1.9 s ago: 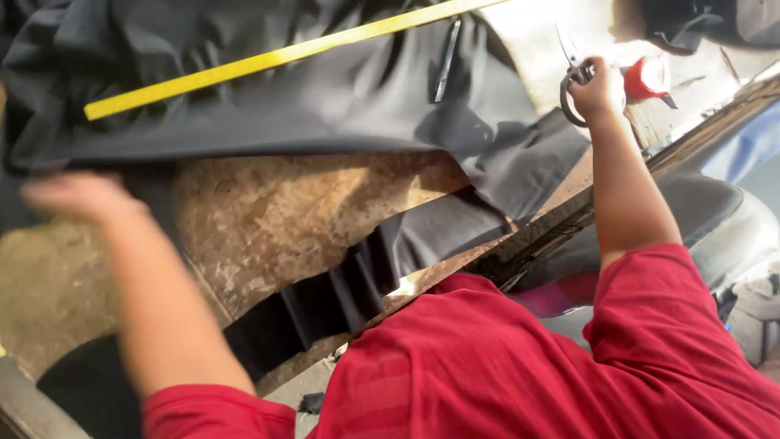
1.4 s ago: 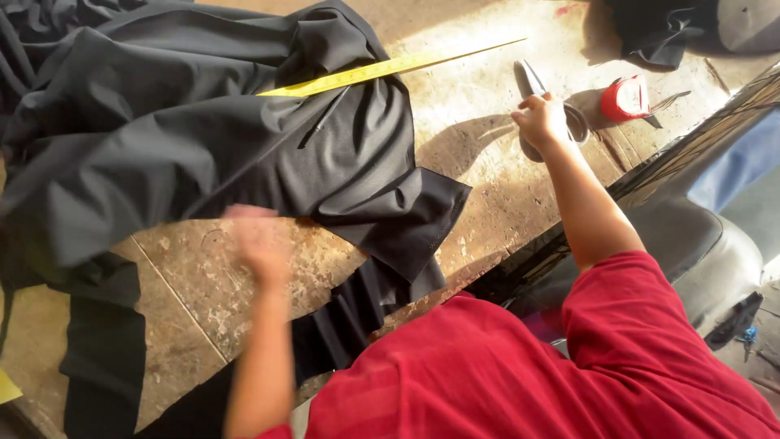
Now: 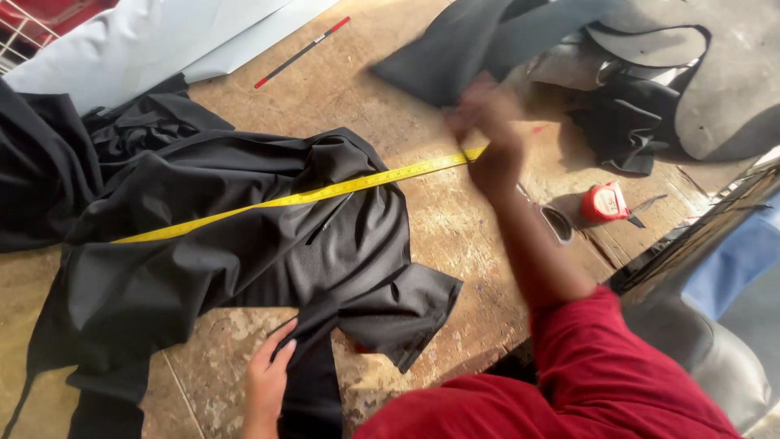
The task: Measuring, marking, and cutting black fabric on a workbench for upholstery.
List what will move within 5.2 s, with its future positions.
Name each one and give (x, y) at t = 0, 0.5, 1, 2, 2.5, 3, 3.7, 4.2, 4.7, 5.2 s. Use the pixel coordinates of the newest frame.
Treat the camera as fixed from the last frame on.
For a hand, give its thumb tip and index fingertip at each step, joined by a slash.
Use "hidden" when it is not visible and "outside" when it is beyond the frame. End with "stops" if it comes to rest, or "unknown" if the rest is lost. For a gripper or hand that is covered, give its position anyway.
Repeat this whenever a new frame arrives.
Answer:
long black fabric strip: (311, 360) outside outside outside outside outside outside outside outside outside
long black fabric strip: (469, 51) outside outside outside outside outside outside outside outside outside
left hand: (289, 342)/(287, 322) outside/(232, 424) outside outside outside outside outside outside outside outside
right hand: (450, 130)/(447, 132) outside outside outside outside outside outside outside outside outside

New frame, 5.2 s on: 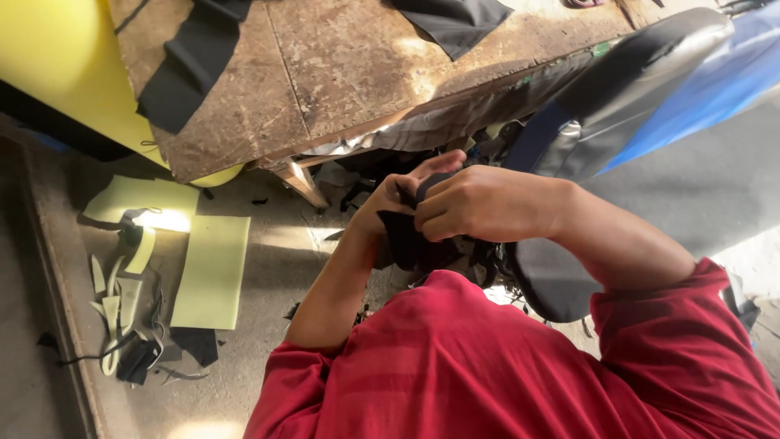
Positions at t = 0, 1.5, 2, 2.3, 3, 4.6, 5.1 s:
long black fabric strip: (408, 238) (353, 236) (344, 223) (329, 244) (287, 262) (146, 177) (152, 161)
left hand: (426, 218)/(424, 209) (323, 207)/(317, 200) (310, 192)/(314, 190) (324, 184)/(310, 182) (271, 212)/(255, 201) (120, 213)/(109, 233) (136, 199)/(135, 199)
right hand: (424, 237)/(444, 240) (366, 196)/(341, 156) (361, 159)/(353, 149) (340, 183)/(314, 170) (292, 220)/(273, 202) unknown

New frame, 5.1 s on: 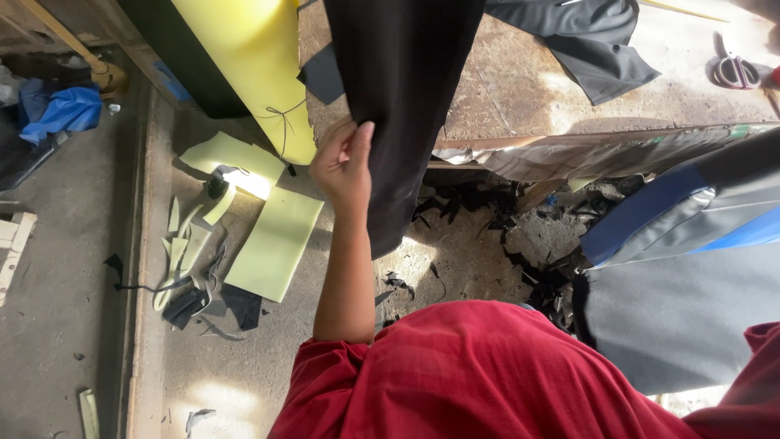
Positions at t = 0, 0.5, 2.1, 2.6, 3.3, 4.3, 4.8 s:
scissors with dark red handles: (732, 69) (732, 69) (745, 69) outside (119, 321) outside outside
long black fabric strip: (400, 98) (399, 79) hidden hidden (175, 416) outside outside
left hand: (371, 127)/(368, 127) (373, 146)/(343, 166) unknown

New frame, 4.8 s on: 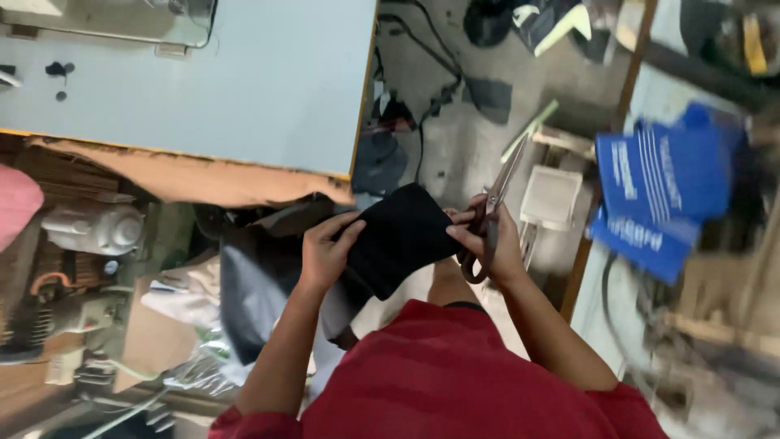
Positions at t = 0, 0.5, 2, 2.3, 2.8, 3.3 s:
scissors with dark red handles: (489, 219) outside outside outside outside outside
long black fabric strip: (400, 239) outside outside outside (280, 13) (273, 1)
left hand: (360, 218)/(362, 210) outside (280, 6)/(270, 2) (249, 13)/(238, 8) (251, 19)/(242, 13) outside/(228, 0)
right hand: (446, 226)/(468, 202) outside outside outside outside outside

